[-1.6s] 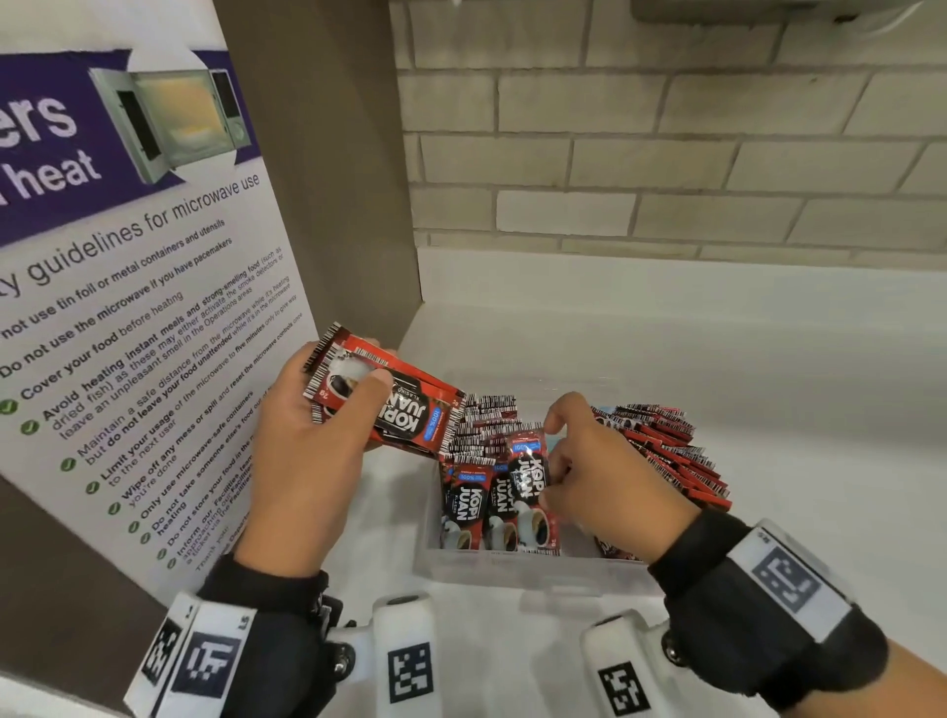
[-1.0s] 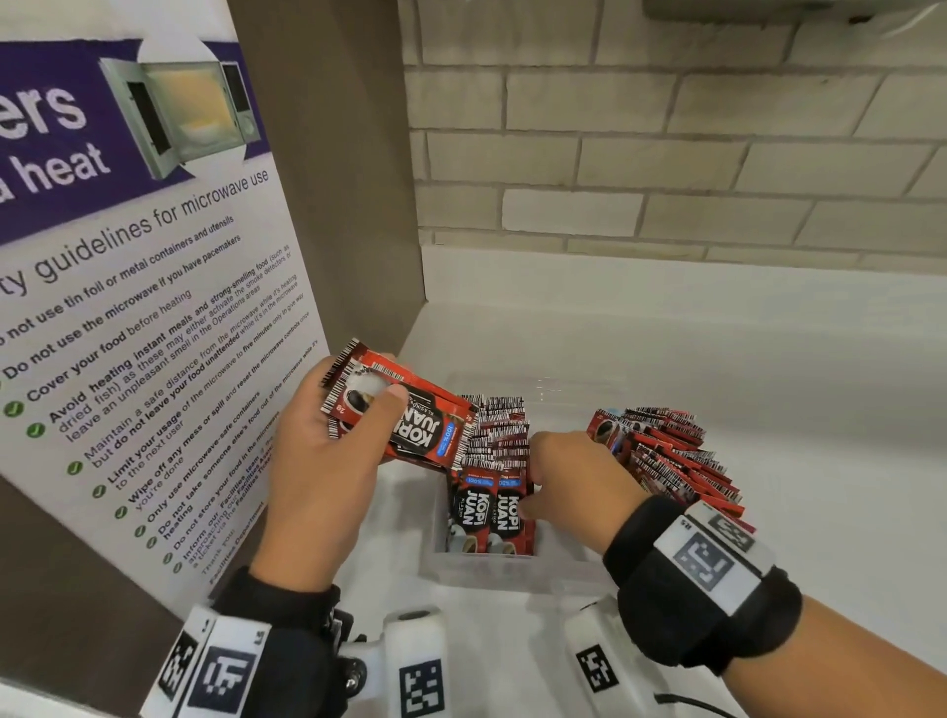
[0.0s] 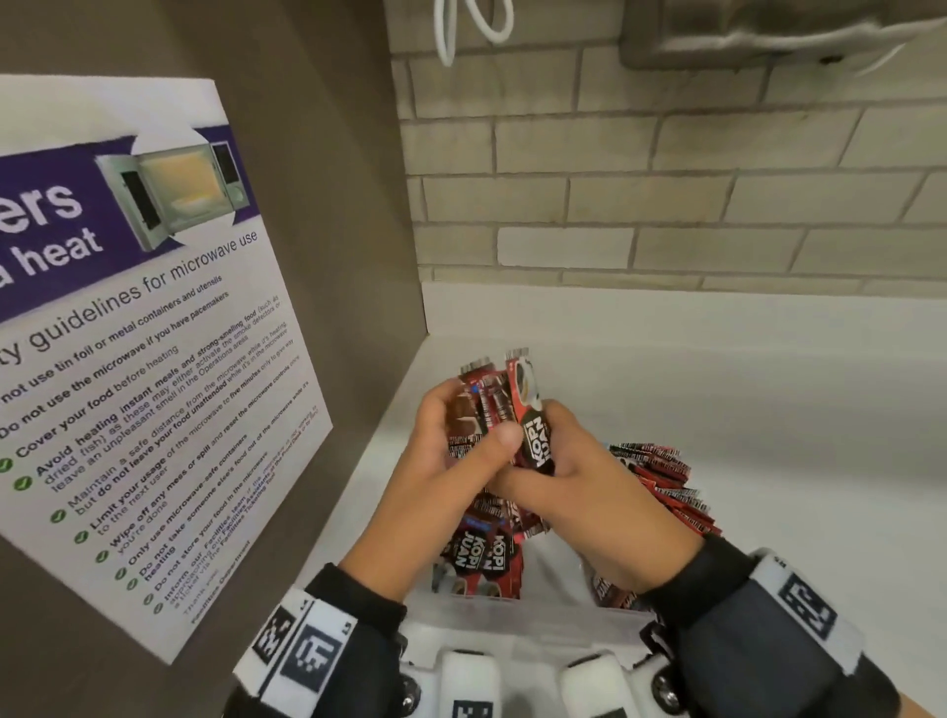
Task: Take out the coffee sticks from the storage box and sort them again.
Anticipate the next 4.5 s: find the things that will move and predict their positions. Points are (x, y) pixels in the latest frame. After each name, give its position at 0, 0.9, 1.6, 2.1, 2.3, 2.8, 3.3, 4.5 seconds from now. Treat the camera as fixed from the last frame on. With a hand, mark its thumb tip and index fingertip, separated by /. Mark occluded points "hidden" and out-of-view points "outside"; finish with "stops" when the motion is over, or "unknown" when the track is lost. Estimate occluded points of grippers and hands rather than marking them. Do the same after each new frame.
bunch of red and black coffee sticks: (500, 429) (452, 446) (454, 426) (437, 434) (403, 425) (416, 405) (425, 424) (406, 405)
left hand: (522, 435)/(495, 372) (469, 429)/(487, 417) (478, 425)/(494, 394) (465, 420)/(476, 393) (441, 408)/(446, 387) (445, 382)/(476, 375) (484, 425)/(471, 425) (436, 435)/(451, 425)
right hand: (475, 466)/(484, 412) (482, 426)/(468, 376) (564, 400)/(557, 372) (480, 426)/(471, 407) (507, 404)/(496, 383) (437, 431)/(436, 400) (503, 398)/(488, 369) (567, 344)/(575, 353)

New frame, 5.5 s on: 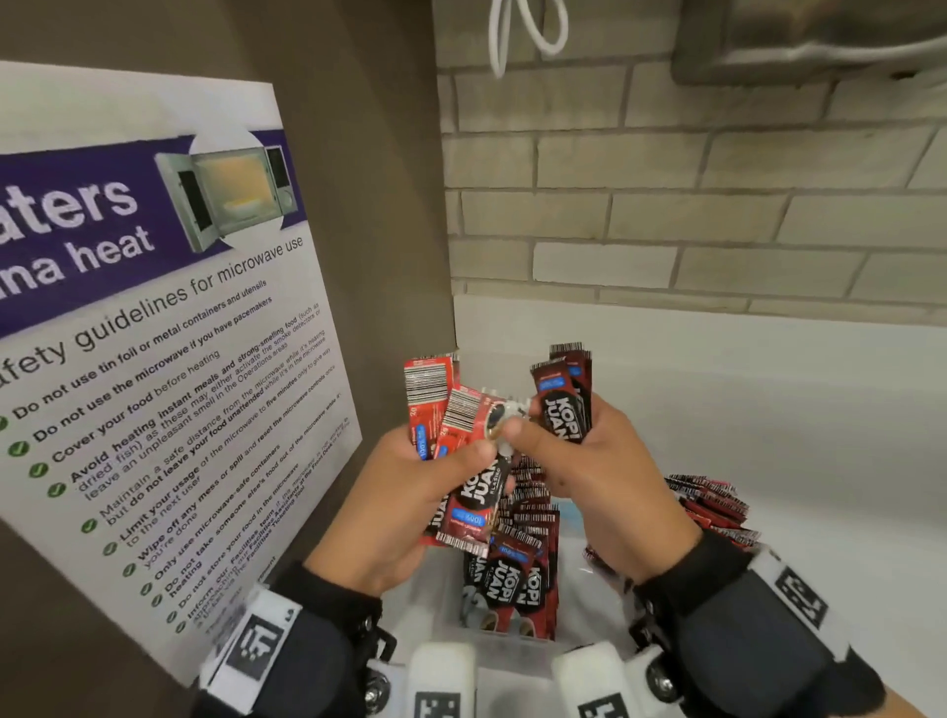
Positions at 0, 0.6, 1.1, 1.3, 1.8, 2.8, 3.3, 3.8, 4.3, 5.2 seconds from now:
bunch of red and black coffee sticks: (456, 452) (399, 419) (429, 435) (432, 441) (489, 429) (573, 414) (575, 441) (574, 463) (576, 424) (583, 433)
left hand: (495, 450)/(503, 421) (455, 415)/(452, 414) (454, 425)/(479, 413) (442, 432)/(480, 401) (474, 414)/(498, 393) (500, 488)/(514, 479) (486, 420)/(477, 424) (507, 459)/(531, 436) (508, 436)/(511, 413) (484, 430)/(481, 395)
right hand: (506, 425)/(528, 417) (549, 429)/(543, 436) (516, 449)/(516, 447) (546, 400)/(564, 420) (466, 465)/(483, 426) (529, 448)/(534, 433) (523, 458)/(531, 446) (541, 423)/(519, 430) (520, 413)/(516, 419) (544, 418)/(517, 426)

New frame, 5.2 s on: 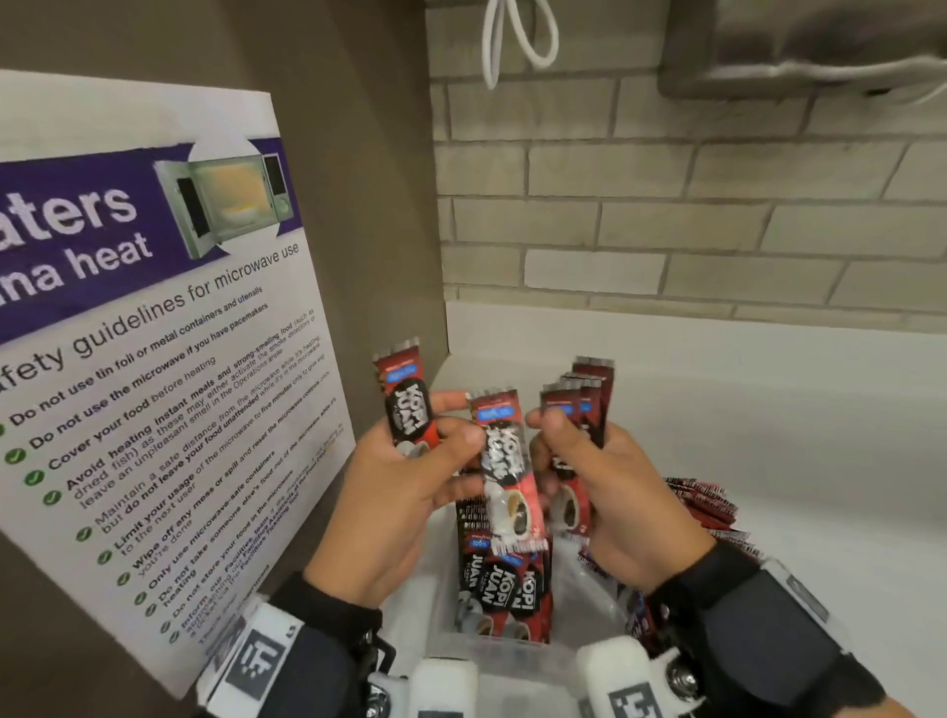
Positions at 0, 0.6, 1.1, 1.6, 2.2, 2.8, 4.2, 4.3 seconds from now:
bunch of red and black coffee sticks: (577, 437) (572, 442) (546, 441) (501, 448) (556, 461) (548, 459) (398, 450) (398, 455)
left hand: (480, 435)/(476, 401) (467, 422)/(496, 414) (541, 435)/(508, 403) (540, 521)/(553, 456) (602, 512)/(574, 455) (565, 452)/(592, 453) (426, 437)/(441, 410) (428, 450)/(442, 415)
right hand: (540, 423)/(512, 431) (542, 407)/(537, 419) (525, 419)/(485, 418) (454, 469)/(457, 359) (520, 448)/(521, 424) (518, 411)/(503, 351) (573, 459)/(579, 453) (573, 474)/(579, 466)

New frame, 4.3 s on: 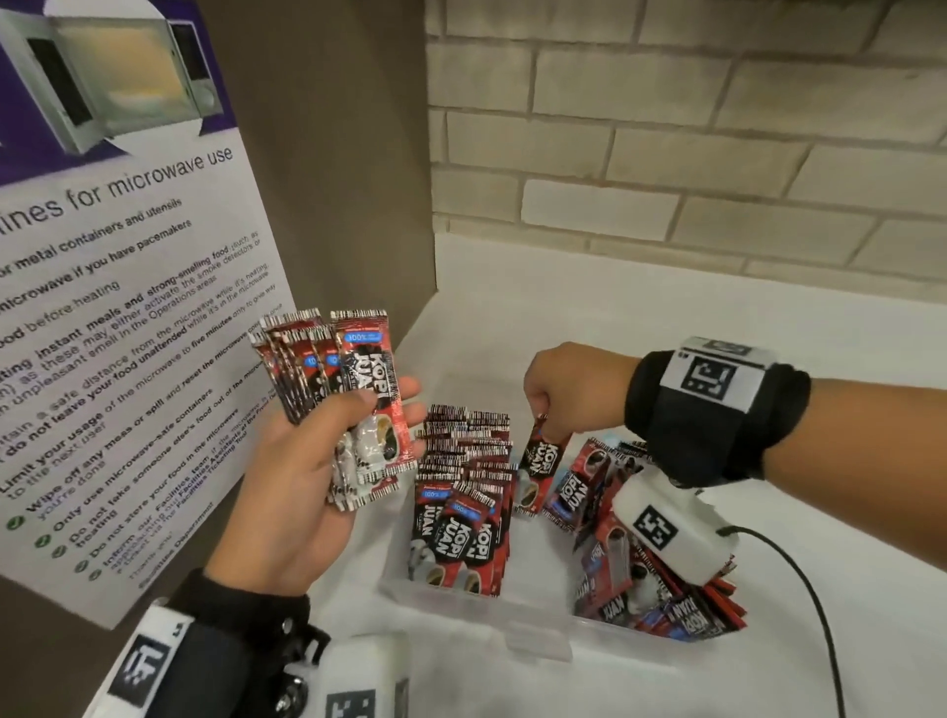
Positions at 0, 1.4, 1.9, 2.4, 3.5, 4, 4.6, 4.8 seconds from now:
bunch of red and black coffee sticks: (343, 403) (352, 423) (364, 422) (374, 425) (363, 447) (352, 450) (359, 451) (362, 454)
left hand: (375, 400)/(398, 362) (385, 424)/(410, 384) (393, 424)/(418, 384) (404, 428)/(426, 387) (392, 451)/(415, 402) (385, 455)/(406, 404) (410, 470)/(414, 417) (417, 482)/(422, 435)
right hand: (543, 429)/(551, 421) (503, 612)/(496, 595) unknown

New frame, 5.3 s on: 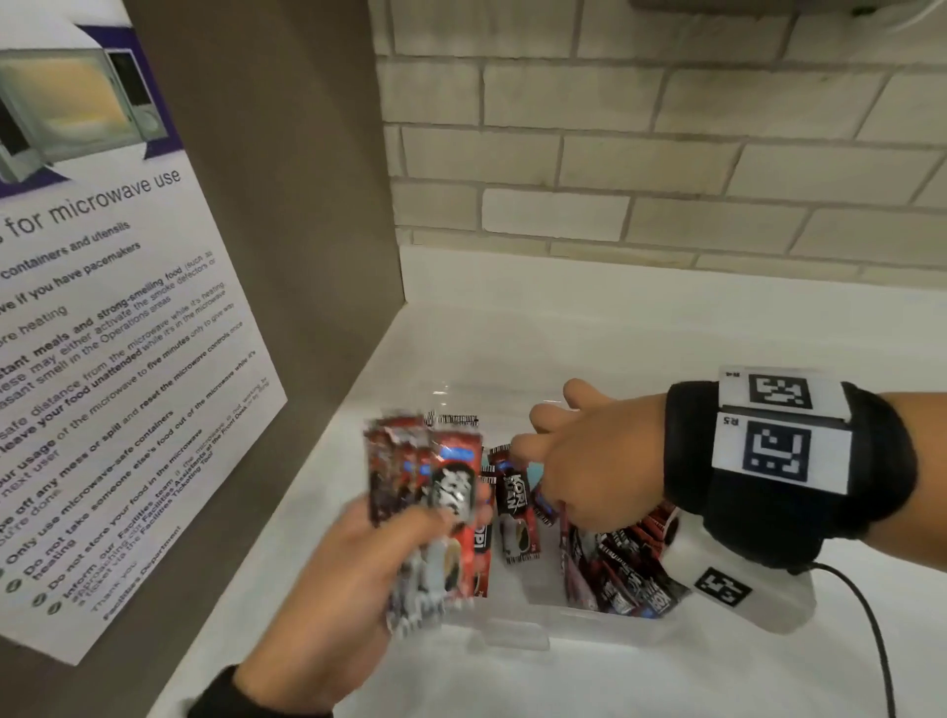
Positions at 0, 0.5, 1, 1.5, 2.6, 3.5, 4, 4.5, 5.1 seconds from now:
bunch of red and black coffee sticks: (429, 511) (557, 550) (552, 536) (617, 523) (799, 519) (718, 529) (711, 516) (750, 519) (757, 530)
loose pile of red coffee sticks: (618, 560) (618, 560) (618, 560) (618, 560) (618, 560) (667, 516) (668, 501) (654, 501) (664, 505)
left hand: (456, 528)/(475, 486) (596, 573)/(596, 558) (580, 551)/(589, 546) (644, 547)/(630, 469) (583, 471)/(574, 431) (707, 566)/(584, 434) (664, 567)/(605, 415) (680, 536)/(581, 414) (591, 498)/(605, 420)
right hand: (567, 496)/(569, 499) (616, 509)/(564, 502) (669, 456)/(653, 414) (613, 521)/(579, 485) (884, 486)/(771, 446) (744, 478)/(687, 440) (698, 471)/(635, 448) (785, 477)/(727, 445) (781, 479)/(729, 452)

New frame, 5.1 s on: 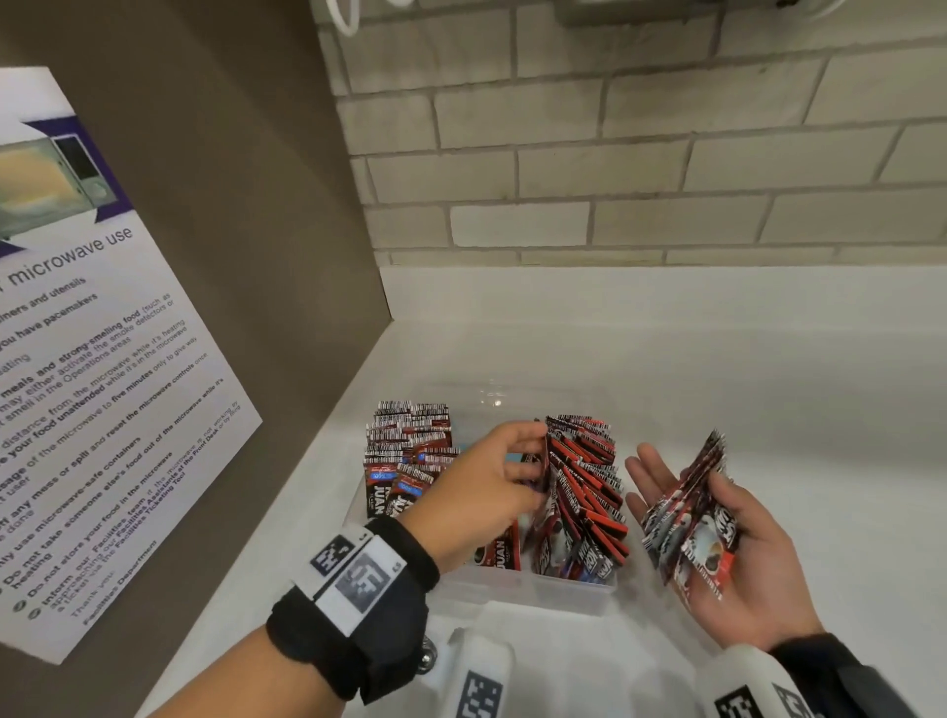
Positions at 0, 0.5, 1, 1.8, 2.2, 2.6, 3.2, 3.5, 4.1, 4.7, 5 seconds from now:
bunch of red and black coffee sticks: (694, 521) (670, 521) (677, 519) (686, 525) (689, 524) (696, 522) (492, 442) (333, 426) (281, 473) (309, 471) (303, 464)
red and black coffee stick: (407, 496) (407, 496) hidden hidden hidden hidden hidden hidden (385, 511) (371, 527) (369, 516)
left hand: (537, 498)/(552, 422) (552, 487)/(570, 420) (494, 481)/(531, 416) (555, 493)/(561, 487) (511, 482)/(516, 481) (481, 429)/(506, 432) (564, 549)/(533, 381) (404, 473)/(398, 411) (328, 486)/(326, 465) (347, 488)/(350, 465) (341, 480)/(343, 458)
right hand: (714, 470)/(668, 446) (691, 485)/(626, 450) (696, 477)/(633, 453) (702, 480)/(641, 449) (710, 483)/(661, 452) (722, 481)/(666, 448) (437, 413)/(442, 418) (371, 435)/(413, 380) (378, 525)/(409, 485) (395, 517)/(395, 506) (403, 506)/(396, 492)

